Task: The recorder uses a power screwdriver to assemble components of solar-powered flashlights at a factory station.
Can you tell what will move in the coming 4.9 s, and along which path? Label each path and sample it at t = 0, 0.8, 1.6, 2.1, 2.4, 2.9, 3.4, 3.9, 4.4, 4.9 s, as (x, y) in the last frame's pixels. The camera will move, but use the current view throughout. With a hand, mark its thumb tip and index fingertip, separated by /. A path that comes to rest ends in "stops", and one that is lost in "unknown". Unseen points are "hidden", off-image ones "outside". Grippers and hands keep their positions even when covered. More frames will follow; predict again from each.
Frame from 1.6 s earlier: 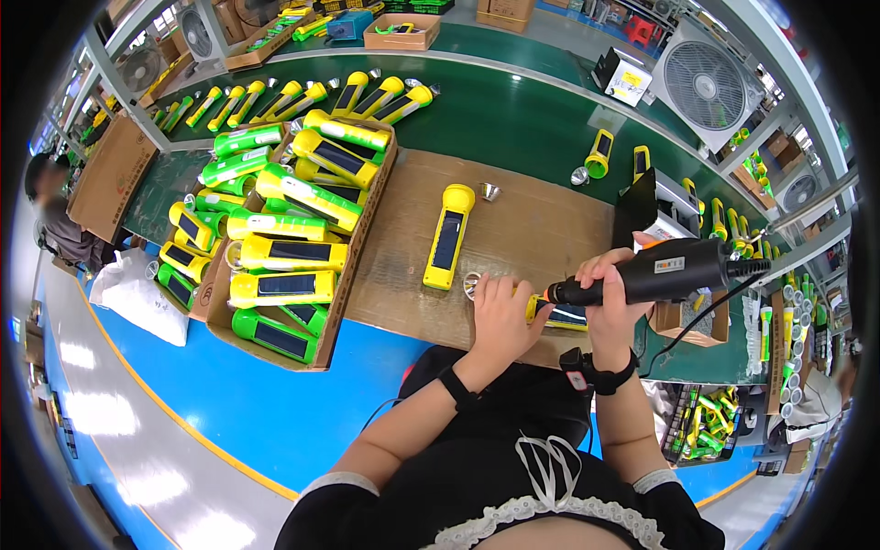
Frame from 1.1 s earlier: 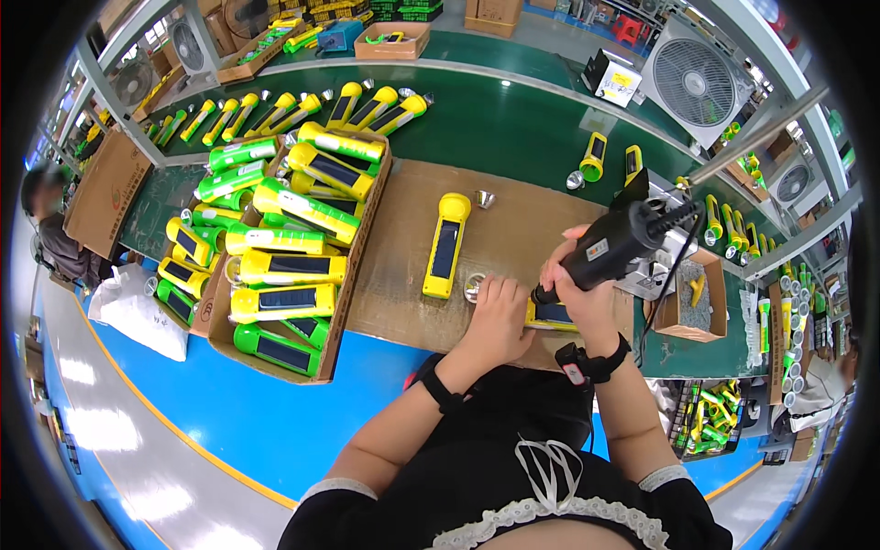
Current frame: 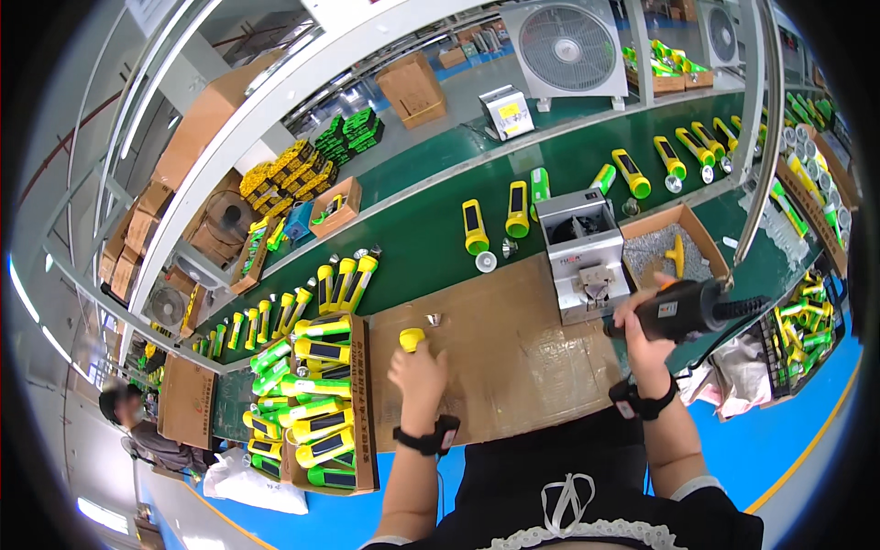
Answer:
black electric screwdriver: (674, 312) (609, 220) (601, 232) (548, 388) (581, 406) (581, 394) (584, 397) (585, 398) (569, 359) (668, 269)
yellow solar flashlight: (419, 364) (426, 397) (426, 397) (436, 391) (496, 404) (499, 405) (498, 402) (499, 405) (496, 402) (491, 406)
right hand: (623, 311)/(653, 273) (581, 260)/(586, 223) (576, 262)/(576, 229) (509, 413)/(527, 348) (543, 411)/(579, 353) (543, 397)/(574, 349) (549, 398)/(584, 349) (544, 400)/(574, 360) (528, 381)/(544, 340) (624, 272)/(653, 230)

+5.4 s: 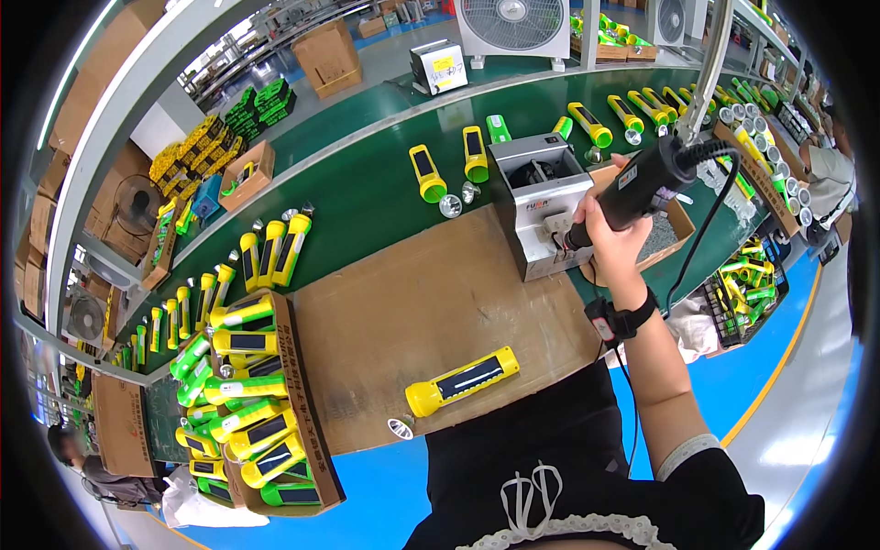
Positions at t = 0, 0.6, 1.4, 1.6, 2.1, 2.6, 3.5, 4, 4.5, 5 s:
black electric screwdriver: (633, 191) (626, 174) (575, 284) (571, 285) (567, 290) (567, 299) (523, 286) (649, 246) (653, 191) (627, 173)
left hand: (435, 507)/(436, 506) (442, 526)/(442, 526) (520, 369)/(499, 345) (523, 372)/(500, 346) unknown
right hand: (584, 198)/(614, 154) (586, 189)/(600, 148) (524, 310)/(538, 252) (519, 313)/(534, 250) (515, 315)/(533, 252) (514, 326)/(530, 263) (491, 321)/(490, 277) (601, 260)/(629, 204) (604, 195)/(635, 162) (577, 192)/(601, 147)

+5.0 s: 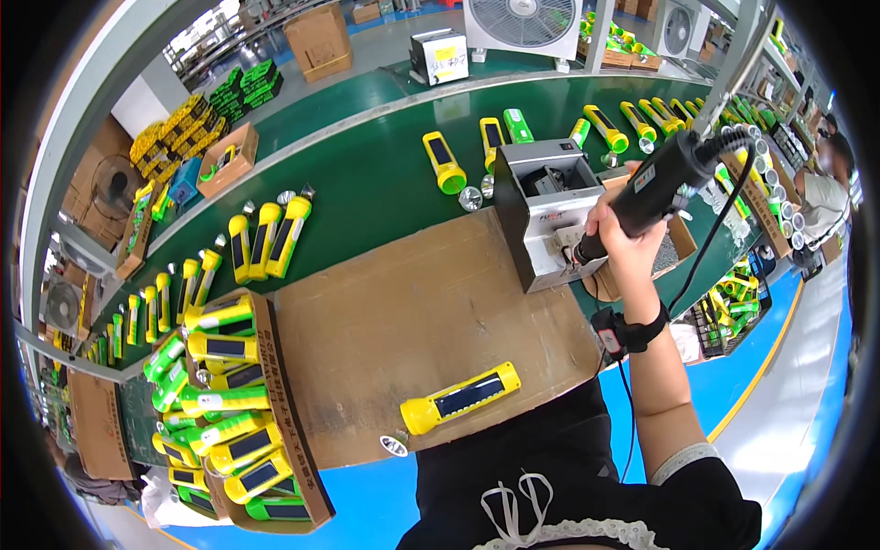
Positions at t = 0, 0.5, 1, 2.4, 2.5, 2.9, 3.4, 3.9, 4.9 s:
black electric screwdriver: (649, 192) (656, 259) (561, 416) (517, 399) (517, 398) (623, 349) (680, 215) (641, 196) (600, 325)
yellow solar flashlight: (462, 396) (462, 396) (462, 396) (471, 385) (470, 386) (471, 379) (518, 371) (533, 367) (498, 380)
left hand: (414, 500)/(412, 500) (427, 536)/(426, 535) outside (475, 398)/(458, 373) (474, 397)/(458, 372) (476, 391)/(453, 371) (516, 390)/(493, 365) (591, 299)/(570, 264) (509, 386)/(486, 361)
right hand: (596, 207)/(625, 162) (612, 270)/(637, 210) (512, 444)/(534, 350) (453, 415)/(457, 372) (453, 414)/(457, 372) (548, 382)/(576, 293) (631, 216)/(662, 171) (594, 219)/(615, 189) (546, 353)/(563, 280)

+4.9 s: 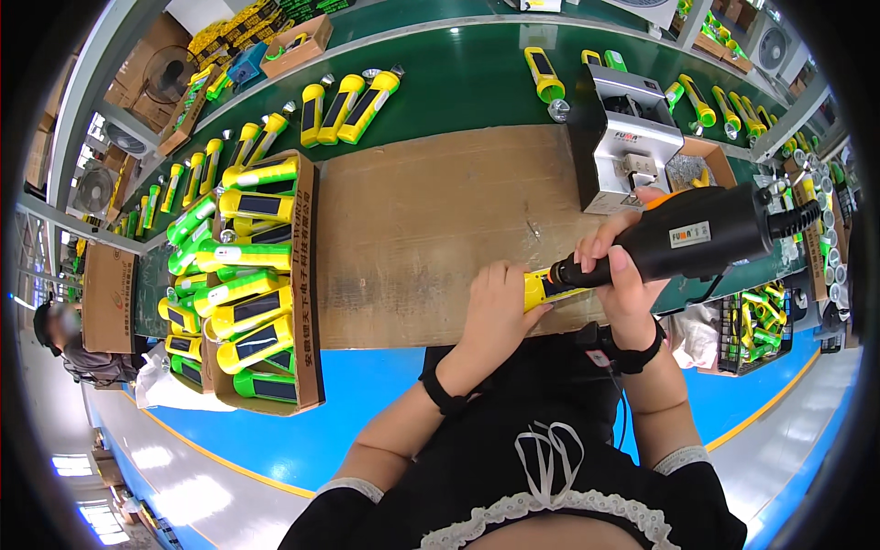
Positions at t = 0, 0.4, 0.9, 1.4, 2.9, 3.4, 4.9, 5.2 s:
black electric screwdriver: (667, 241) (665, 234) (647, 231) (516, 208) (736, 249) (719, 143) (700, 320) (701, 316)
yellow solar flashlight: (540, 287) (542, 288) (538, 285) (573, 283) (522, 77) stops
yellow solar flashlight: (367, 106) (367, 106) (367, 106) (367, 106) (384, 108) (427, 181) (522, 301) (521, 300)
left hand: (544, 306)/(529, 271) (546, 306)/(533, 270) (544, 305)/(532, 268) (529, 314)/(530, 264) (374, 125)/(363, 116) (433, 206)/(420, 169) (546, 320)/(534, 288) (545, 319)/(534, 288)
right hand: (608, 252)/(638, 186) (597, 245)/(627, 182) (585, 245)/(614, 181) (500, 254)/(518, 185) (696, 238)/(727, 208) (679, 143)/(702, 115) (639, 316)/(681, 260) (639, 312)/(681, 259)

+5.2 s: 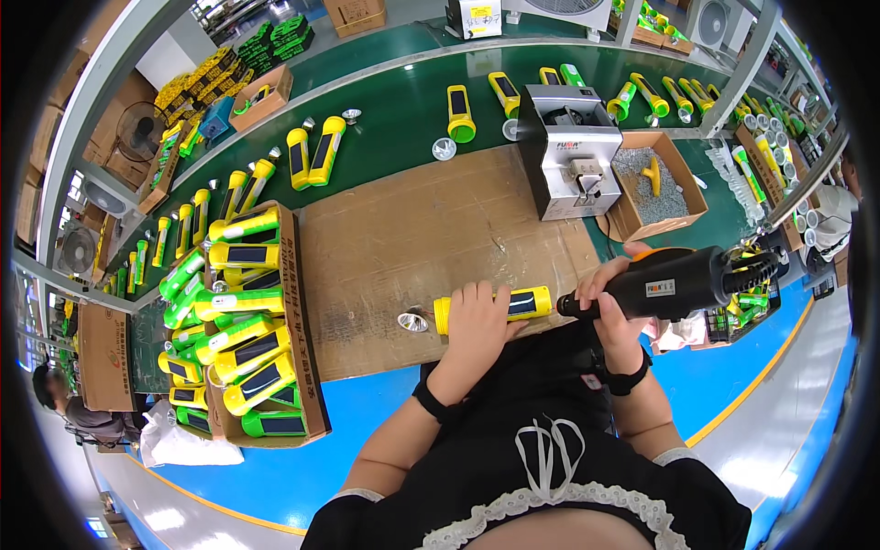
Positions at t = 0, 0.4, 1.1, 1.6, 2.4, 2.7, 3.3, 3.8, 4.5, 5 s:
black electric screwdriver: (653, 286) (625, 289) (695, 191) (646, 125) (634, 242) (594, 220) (607, 228) (632, 215) (650, 131) (607, 318)
yellow solar flashlight: (492, 308) (492, 309) (502, 308) (499, 307) (499, 309) (493, 303) (502, 301) (504, 292) (495, 290) (470, 298)
left hand: (520, 323)/(504, 296) (520, 324)/(502, 296) (520, 327)/(504, 293) (484, 331)/(470, 300) (485, 329)/(471, 300) (481, 325)/(467, 294) (492, 323)/(476, 293) stops
right hand: (594, 295)/(625, 241) (566, 299)/(591, 254) (641, 180)/(675, 143) (607, 132)/(622, 118) (579, 257)/(601, 202) (546, 251)/(556, 207) (561, 252)/(569, 197) (580, 241)/(591, 177) (614, 140)/(628, 105) (555, 336)/(588, 259)

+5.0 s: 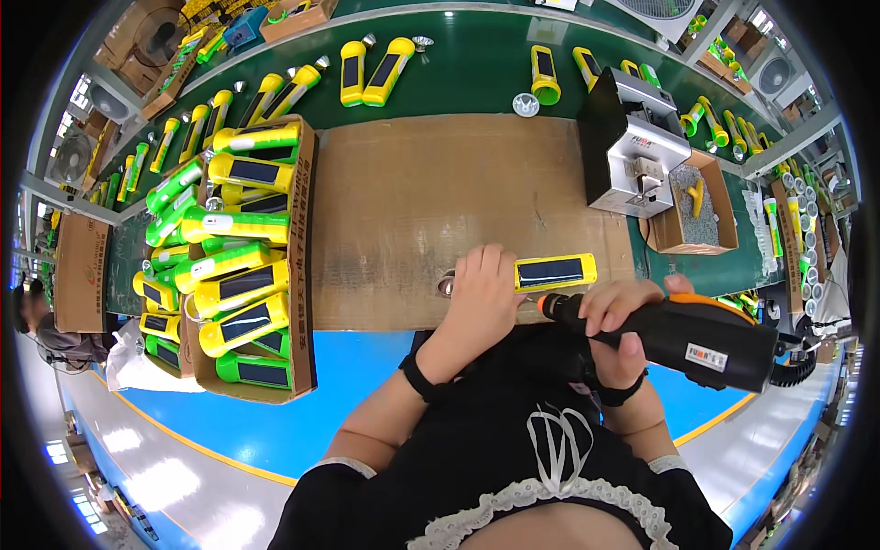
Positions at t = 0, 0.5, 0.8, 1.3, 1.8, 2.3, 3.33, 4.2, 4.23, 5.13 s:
black electric screwdriver: (681, 334) (658, 310) (659, 307) (617, 281) (630, 284) (730, 158) (626, 229) (644, 221) (640, 219) (623, 230)
yellow solar flashlight: (536, 274) (535, 272) (537, 275) (533, 275) (522, 277) (525, 270) (507, 276) (524, 286) stops
left hand: (520, 295)/(517, 259) (520, 294)/(519, 259) (522, 295)/(521, 263) (521, 291)/(521, 263) (515, 288)/(512, 262) (514, 290)/(505, 258) (517, 293)/(503, 254) (516, 306)/(514, 272) (516, 306)/(516, 272) (517, 310)/(519, 282)
right hand: (628, 339)/(671, 267) (608, 312)/(650, 246) (604, 306)/(648, 246) (540, 286)/(574, 235) (571, 289)/(617, 236) (697, 145)/(717, 139) (555, 243)/(597, 180) (576, 255)/(592, 194) (573, 256)/(587, 196) (565, 254)/(585, 197)

